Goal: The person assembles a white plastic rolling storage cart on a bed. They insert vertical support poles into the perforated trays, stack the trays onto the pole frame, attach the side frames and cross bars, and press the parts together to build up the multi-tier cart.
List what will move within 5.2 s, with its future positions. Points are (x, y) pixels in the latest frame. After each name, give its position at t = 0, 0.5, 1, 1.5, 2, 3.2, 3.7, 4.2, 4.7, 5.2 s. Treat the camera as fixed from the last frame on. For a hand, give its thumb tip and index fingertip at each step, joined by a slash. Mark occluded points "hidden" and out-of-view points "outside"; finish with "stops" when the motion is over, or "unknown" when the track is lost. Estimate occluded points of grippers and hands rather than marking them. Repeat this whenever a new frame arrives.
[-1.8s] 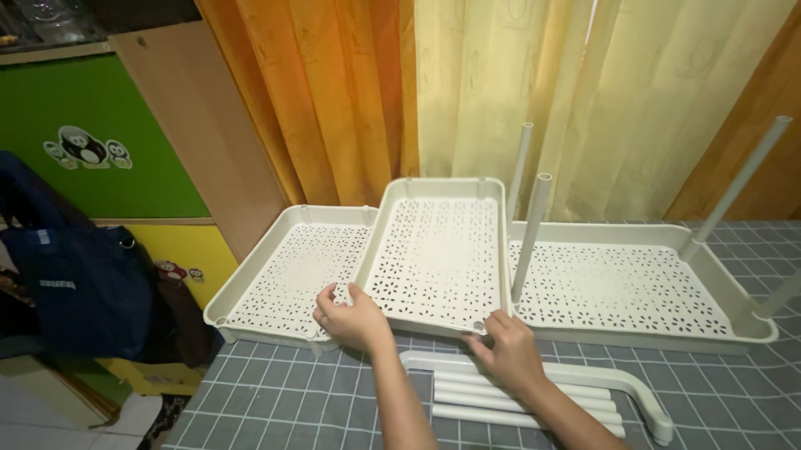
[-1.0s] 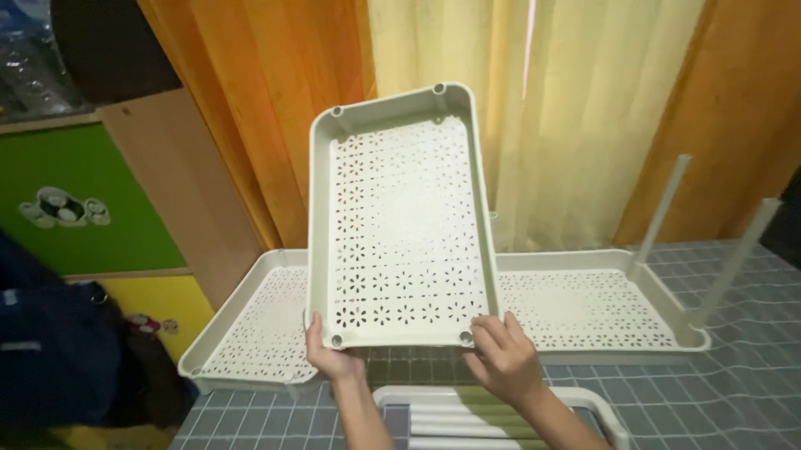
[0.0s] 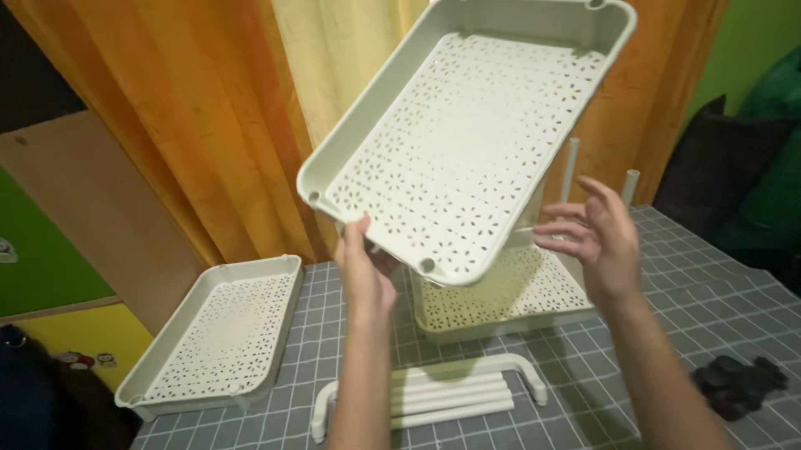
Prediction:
white perforated tray: (466, 138) (516, 146) (536, 142) (530, 131) (504, 147) (477, 167) (474, 168) (443, 169) (394, 169) (392, 178)
white perforated tray with four upright poles: (507, 285) (507, 285) (503, 286) (479, 290) (485, 305) (471, 301) (469, 298) (430, 295) (408, 287) (395, 291)
left hand: (365, 218)/(370, 211) (375, 192)/(388, 184) (461, 333)/(462, 326) (428, 348)/(436, 345) (445, 374)/(444, 375) (426, 360)/(430, 359) (431, 357)/(431, 356) (337, 243)/(334, 233) (332, 231)/(332, 217) (326, 234)/(331, 223)
right hand: (593, 194)/(576, 177) (581, 180)/(561, 169) (573, 183)/(557, 177) (550, 180)/(544, 177) (521, 168)/(514, 177) (490, 173)/(493, 183) (489, 174)/(493, 183) (467, 226)/(476, 218) (308, 198)/(318, 173) (313, 204)/(315, 192)

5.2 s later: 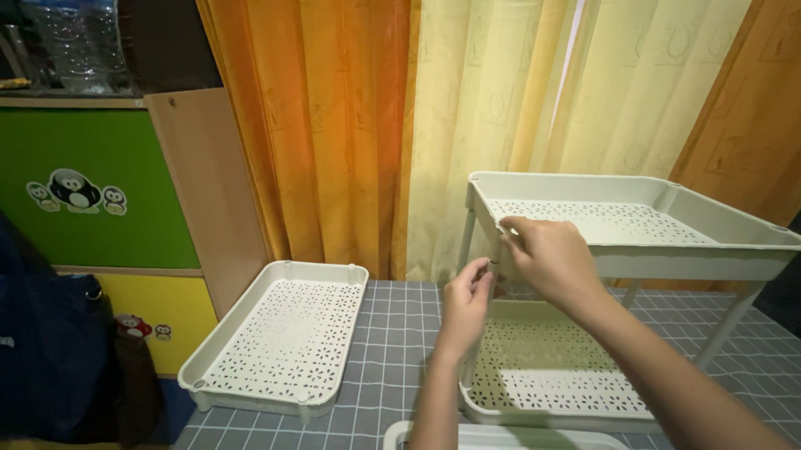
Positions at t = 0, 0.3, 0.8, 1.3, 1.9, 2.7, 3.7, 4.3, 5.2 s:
white perforated tray: (613, 225) (604, 226) (602, 223) (596, 221) (586, 218) (583, 218) (568, 219) (593, 219) (614, 223)
white perforated tray with four upright poles: (569, 365) (565, 358) (567, 353) (564, 349) (555, 346) (551, 345) (535, 343) (558, 343) (573, 350)
left hand: (491, 273)/(492, 260) (489, 270)/(494, 256) (490, 269)/(497, 258) (488, 265)/(495, 254) (485, 264)/(490, 253) (483, 265)/(489, 251) (480, 261)/(480, 248) (492, 262)/(489, 240) (500, 265)/(497, 237)
right hand: (505, 236)/(503, 222) (505, 236)/(501, 223) (508, 238)/(505, 223) (505, 234)/(503, 219) (497, 229)/(496, 215) (496, 231)/(495, 218) (488, 229)/(485, 218) (520, 244)/(510, 221) (531, 250)/(516, 230)

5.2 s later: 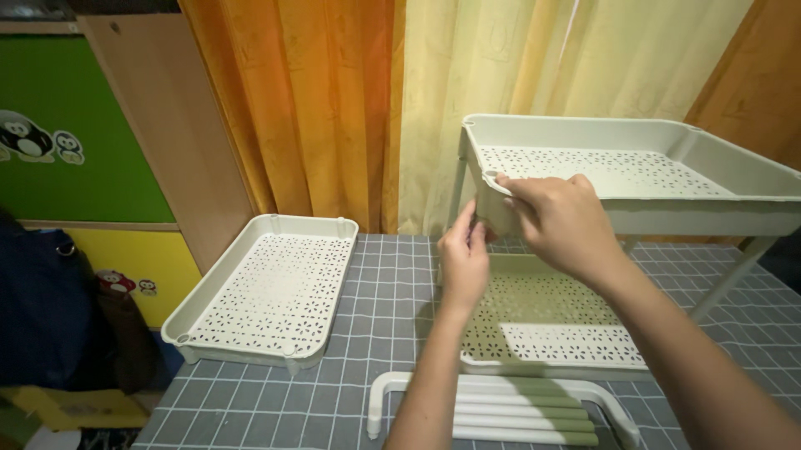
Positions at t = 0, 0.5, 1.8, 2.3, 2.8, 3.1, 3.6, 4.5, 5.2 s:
white perforated tray: (613, 174) (689, 168) outside outside outside outside outside (717, 190) (696, 193)
white perforated tray with four upright poles: (557, 315) (605, 330) (764, 327) (758, 329) (771, 323) (775, 326) (794, 317) (761, 321) (686, 328)
left hand: (482, 223)/(479, 192) (503, 238)/(495, 204) outside outside outside outside outside outside (550, 179)/(535, 210)
right hand: (516, 206)/(499, 183) (547, 214)/(536, 183) outside outside outside outside outside outside outside

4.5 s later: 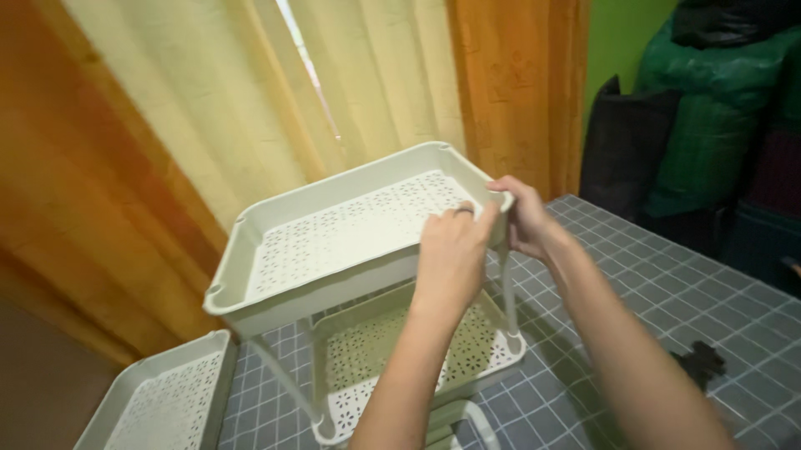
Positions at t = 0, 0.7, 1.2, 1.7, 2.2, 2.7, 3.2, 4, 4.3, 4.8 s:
white perforated tray: (360, 234) (342, 245) (343, 230) (343, 240) (355, 231) (338, 188) (337, 198) (247, 219) (269, 182) (323, 205)
white perforated tray with four upright poles: (413, 354) (359, 389) (344, 356) (363, 371) (373, 367) (315, 360) (334, 372) (334, 396) (319, 384) (342, 362)
left hand: (479, 250)/(497, 200) (181, 299)/(238, 308) (203, 285)/(239, 276) (225, 358)/(250, 348) (284, 404)/(281, 395) (310, 379)/(304, 376) (325, 401)/(324, 362) (274, 405)/(286, 404) (210, 399)/(249, 380) (257, 409)/(274, 388)
right hand: (494, 186)/(474, 206) (470, 198)/(453, 214) (458, 192)/(441, 203) (496, 266)/(486, 261) (491, 294)/(488, 315) (412, 328)/(402, 336) (323, 374)/(314, 371) (424, 327)/(427, 344) (423, 341)/(421, 343) (389, 378)/(389, 376)

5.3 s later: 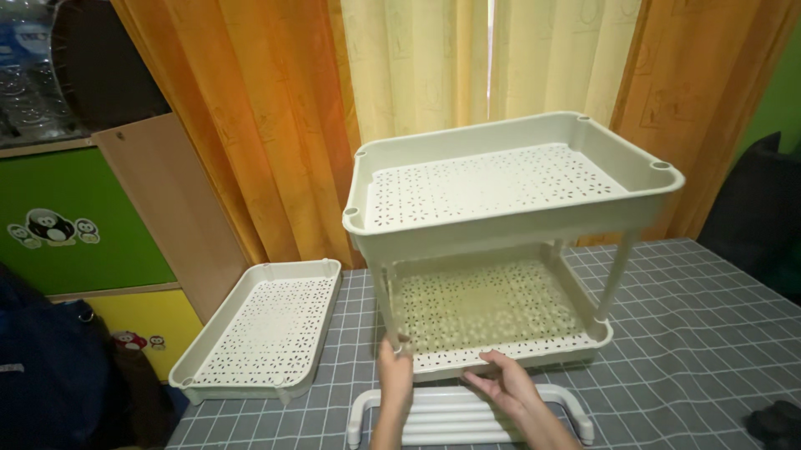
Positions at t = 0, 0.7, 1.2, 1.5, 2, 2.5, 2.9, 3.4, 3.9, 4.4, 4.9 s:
white perforated tray: (501, 185) (456, 198) (440, 213) (440, 213) (451, 208) (449, 208) (447, 208) (446, 209) (447, 209) (454, 203) (495, 207)
white perforated tray with four upright poles: (491, 310) (450, 321) (426, 328) (426, 328) (414, 326) (423, 323) (427, 320) (433, 321) (418, 317) (434, 303) (498, 316)
left hand: (405, 349)/(405, 340) (393, 354)/(394, 333) (388, 346)/(374, 321) (374, 275)/(356, 262) (361, 266)/(348, 238) (363, 270)/(351, 239) (362, 269)/(353, 242) (364, 270)/(356, 243) (350, 265)/(351, 218) (368, 254)/(357, 221) (430, 257)/(434, 219)
right hand: (486, 354)/(482, 355) (485, 343)/(470, 357) (452, 298)/(444, 292) (349, 246)/(355, 215) (371, 235)/(364, 221) (359, 236)/(365, 225) (354, 233)/(362, 226) (353, 236)/(360, 231) (355, 238)/(368, 240) (357, 242)/(366, 239) (571, 242)/(575, 235)

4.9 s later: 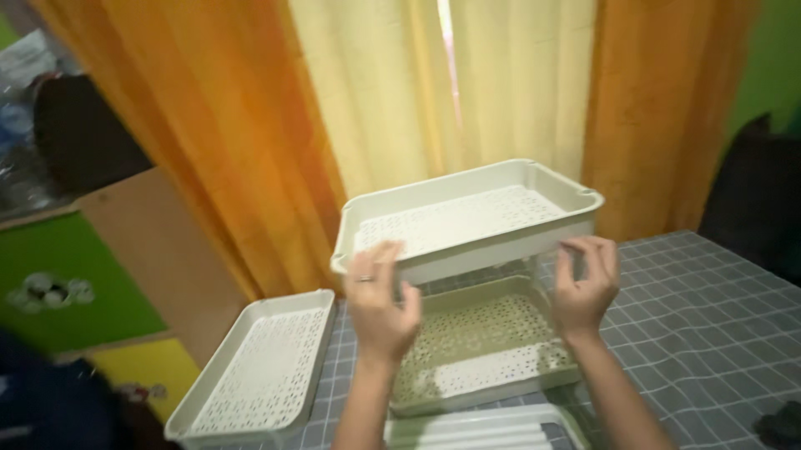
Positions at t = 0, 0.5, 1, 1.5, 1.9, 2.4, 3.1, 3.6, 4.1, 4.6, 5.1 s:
white perforated tray: (466, 222) (490, 214) (504, 221) (498, 219) (472, 215) (468, 220) (455, 215) (463, 216) (463, 222) (449, 209) (452, 208)
white perforated tray with four upright poles: (482, 344) (508, 335) (498, 343) (481, 343) (481, 343) (481, 343) (470, 326) (467, 316) (460, 306) (455, 292) (449, 289)
left hand: (403, 284)/(401, 243) (591, 228)/(621, 176) (594, 242)/(631, 192) (592, 237)/(626, 191) (583, 231)/(611, 193) (470, 233)/(458, 186) (369, 194)/(351, 180) (386, 200)/(367, 186) (387, 207)/(369, 193) (389, 205)/(359, 202) (392, 204)/(372, 199)
right hand: (560, 251)/(563, 243) (596, 240)/(606, 206) (602, 244)/(610, 218) (629, 204)/(601, 209) (591, 194)/(583, 208) (589, 191)/(589, 174) (512, 150)/(510, 148) (495, 157)/(493, 163) (490, 164)/(491, 172) (506, 179)/(509, 165) (512, 177)/(518, 172)

